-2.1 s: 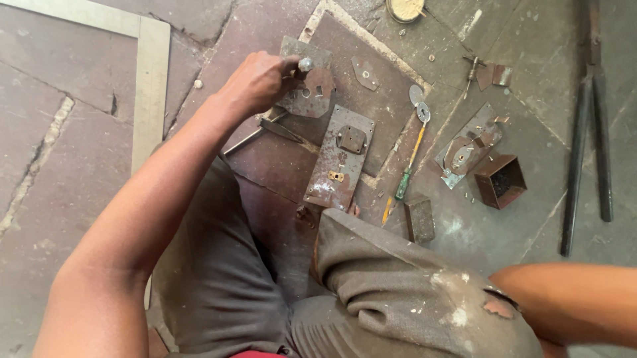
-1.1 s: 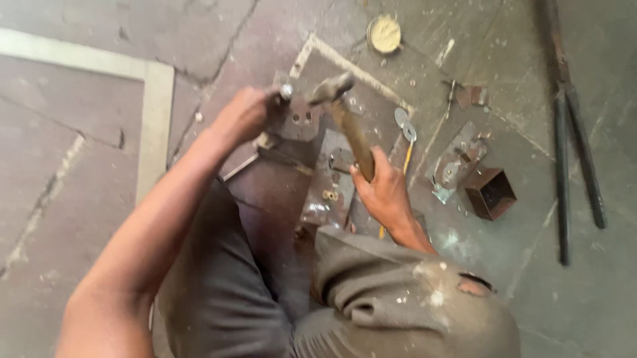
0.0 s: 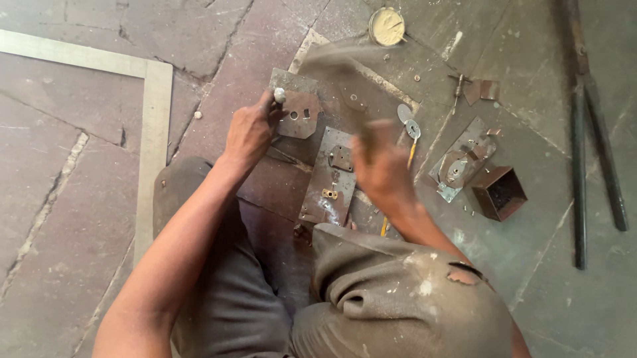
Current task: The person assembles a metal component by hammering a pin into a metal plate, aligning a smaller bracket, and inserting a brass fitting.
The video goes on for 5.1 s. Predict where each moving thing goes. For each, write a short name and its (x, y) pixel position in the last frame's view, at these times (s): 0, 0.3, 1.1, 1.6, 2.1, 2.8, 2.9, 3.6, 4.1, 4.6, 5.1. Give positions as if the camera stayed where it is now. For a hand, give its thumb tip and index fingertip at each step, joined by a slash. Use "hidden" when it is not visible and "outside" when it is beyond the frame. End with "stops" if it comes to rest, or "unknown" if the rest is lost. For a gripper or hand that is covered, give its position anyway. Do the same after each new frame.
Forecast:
ball-peen hammer with wooden handle: (353, 99) (351, 117) (602, 176) (347, 138) (368, 105) (361, 125) (361, 125) (360, 135) (361, 137) (357, 110) (321, 110)
steel punch chisel: (277, 102) (260, 97) (261, 96) (239, 92) (264, 109) (260, 241) stops
rusty slotted plate with bent tab: (296, 114) (296, 114) (296, 114) (296, 114) (296, 114) (298, 112) (298, 112) (300, 112) (294, 110) (295, 93) (297, 88)
left hand: (281, 108)/(273, 97) (274, 103)/(268, 96) (275, 103)/(265, 96) (257, 92)/(248, 87) (275, 118)/(261, 112) (267, 110)/(267, 102) (268, 110)/(269, 102) (276, 111)/(274, 106) (275, 131)/(255, 130) (297, 124)/(291, 63) (300, 119)/(291, 66)
right hand: (359, 147)/(368, 144) (355, 159)/(369, 148) (525, 146)/(543, 140) (351, 175)/(365, 163) (366, 153)/(385, 140) (359, 168)/(375, 155) (359, 168)/(375, 155) (358, 174)/(373, 163) (360, 174)/(375, 162) (359, 155)/(373, 117) (331, 138)/(330, 106)

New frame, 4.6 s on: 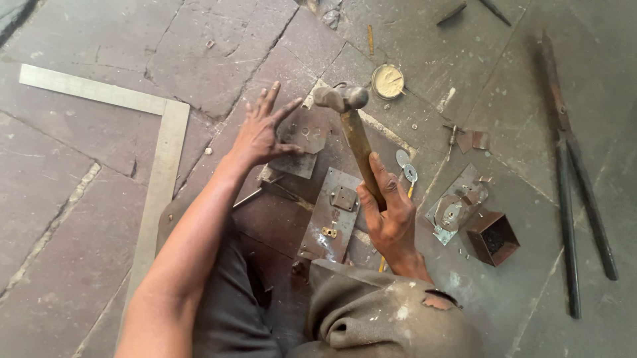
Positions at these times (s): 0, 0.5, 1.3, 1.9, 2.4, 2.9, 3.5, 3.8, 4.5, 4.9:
ball-peen hammer with wooden handle: (359, 147) (323, 145) (376, 184) (381, 193) (385, 201) stops
rusty slotted plate with bent tab: (304, 131) (308, 127) (304, 114) (340, 181) (334, 206) (332, 206) (331, 208) stops
left hand: (301, 156)/(300, 101) (304, 151)/(299, 103) (300, 120)/(293, 97) (324, 177)/(323, 177) (326, 198)/(312, 197) (328, 194)/(314, 192) (324, 192)/(311, 193) (323, 194)/(311, 193) (324, 195)/(310, 193) (324, 201)/(313, 196)
right hand: (361, 191)/(375, 157) (334, 172)/(334, 143) (368, 219)/(384, 192) (370, 180)/(366, 172) (353, 208)/(355, 201) (348, 207)/(351, 206) (351, 206)/(350, 208) (350, 208)/(349, 211) stops

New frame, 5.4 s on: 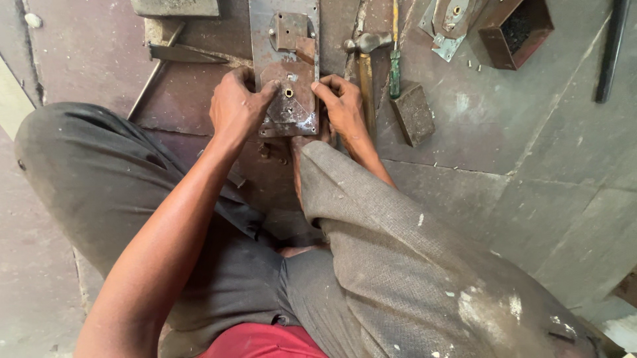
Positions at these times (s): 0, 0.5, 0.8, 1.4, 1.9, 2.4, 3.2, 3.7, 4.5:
ball-peen hammer with wooden handle: (365, 84) (365, 84) (365, 84) (365, 84) (365, 84) (368, 88) (371, 93) (382, 118) outside
steel punch chisel: (234, 176) (234, 176) (234, 176) (234, 176) (234, 176) (234, 176) (237, 168) (103, 24) outside
rusty slotted plate with bent tab: (289, 91) (288, 92) (288, 92) (285, 91) (292, 87) outside (204, 21) stops
left hand: (276, 85)/(257, 83) (276, 86)/(255, 81) (275, 86)/(254, 81) (271, 83)/(251, 76) (268, 86)/(253, 78) (241, 38)/(237, 20) (235, 168)/(227, 167) (133, 31)/(134, 4) outside
right hand: (316, 85)/(316, 88) (315, 84)/(315, 88) (313, 83)/(313, 87) (298, 63)/(308, 18) (305, 52)/(309, 23) (346, 44)/(373, 2) (363, 117)/(380, 95) (366, 138)/(380, 127) (542, 98)/(583, 70)

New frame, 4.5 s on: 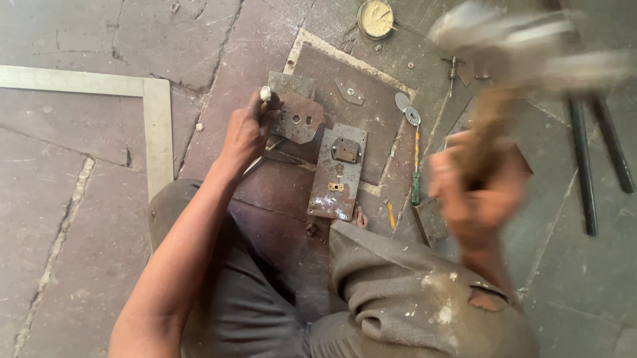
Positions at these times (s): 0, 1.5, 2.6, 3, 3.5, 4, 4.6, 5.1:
ball-peen hammer with wooden handle: (493, 114) (341, 152) (399, 127) (410, 133) (636, 199) (341, 117) (416, 102) (486, 92)
steel punch chisel: (267, 102) (271, 115) (269, 93) (271, 98) (269, 94) (266, 90) (269, 103) (264, 107)
right hand: (449, 159)/(463, 146) (353, 173)/(359, 157) (381, 165)/(395, 161) (383, 168)/(397, 164) (537, 125)/(551, 133) (352, 148)/(365, 131) (388, 138)/(414, 132) (404, 135)/(423, 137)

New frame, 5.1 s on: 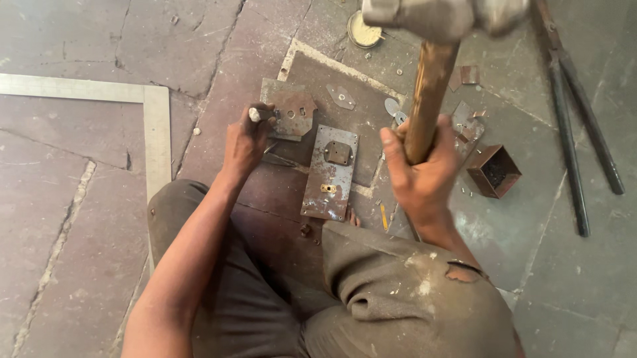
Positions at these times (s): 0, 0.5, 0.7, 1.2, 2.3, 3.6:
ball-peen hammer with wooden handle: (433, 80) (328, 126) (322, 130) (351, 156) (381, 189) (336, 128)
steel punch chisel: (260, 115) (242, 117) (263, 158) (288, 222) stops
rusty slotted plate with bent tab: (292, 112) (292, 112) (292, 112) (293, 121) (292, 135) (277, 107)
left hand: (271, 120)/(267, 108) (259, 114)/(254, 111) (271, 160)/(263, 158) (268, 120)/(251, 114) (258, 126)/(254, 129) (290, 139)/(277, 92)
right hand: (388, 135)/(406, 137) (333, 160)/(344, 139) (329, 164)/(336, 124) (346, 186)/(363, 157) (372, 214)/(389, 199) (340, 165)/(349, 132)

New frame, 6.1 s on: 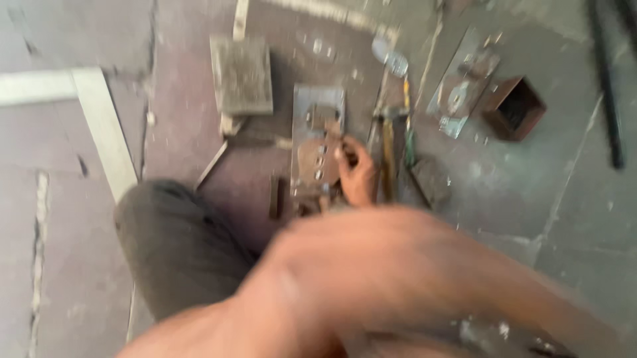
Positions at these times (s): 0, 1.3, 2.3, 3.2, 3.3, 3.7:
right hand: (338, 152)/(346, 139) (343, 157)/(343, 157) stops

